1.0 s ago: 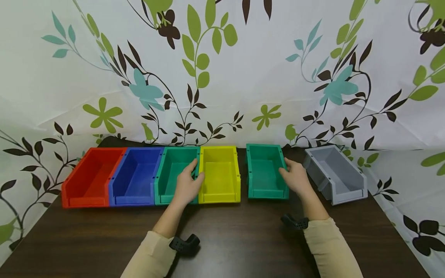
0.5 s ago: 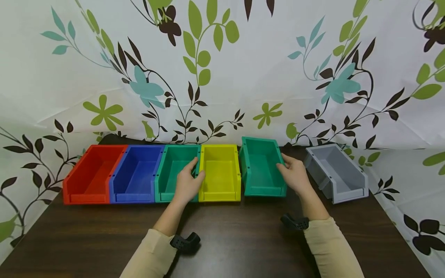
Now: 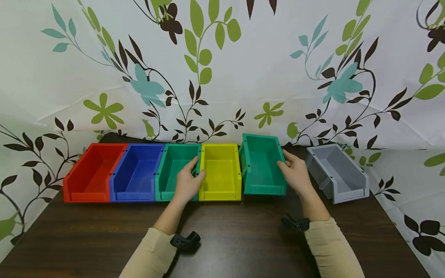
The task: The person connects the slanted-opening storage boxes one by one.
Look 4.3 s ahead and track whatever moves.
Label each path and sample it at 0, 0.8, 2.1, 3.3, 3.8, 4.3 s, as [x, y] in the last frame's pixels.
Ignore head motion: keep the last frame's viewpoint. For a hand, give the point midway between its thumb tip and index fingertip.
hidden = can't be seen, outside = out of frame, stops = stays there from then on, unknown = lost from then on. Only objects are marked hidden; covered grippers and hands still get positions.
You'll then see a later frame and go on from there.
right hand: [281, 156] [279, 153] [279, 150] [275, 154] [243, 155] [239, 160]

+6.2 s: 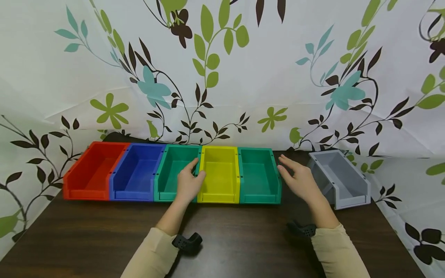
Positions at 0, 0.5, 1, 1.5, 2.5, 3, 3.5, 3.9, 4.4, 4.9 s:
green storage box: [259, 175] [252, 175] [246, 175] stops
gray storage box: [339, 179] [339, 179] [337, 178] [321, 178] [293, 173] [291, 168] stops
connected row of red, blue, green and yellow storage boxes: [157, 173] [151, 172] [145, 172] stops
left hand: [197, 165] [190, 164] [184, 163] [194, 161] [225, 169] unknown
right hand: [280, 163] [324, 156] [360, 168] [342, 170] [310, 167] [309, 163] stops

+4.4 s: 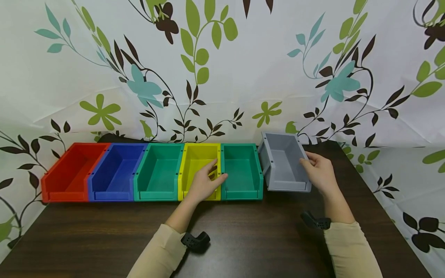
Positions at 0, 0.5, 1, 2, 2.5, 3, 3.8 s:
right hand: [304, 156] [303, 155] [301, 154] [266, 159] [264, 160] [262, 164] [263, 168]

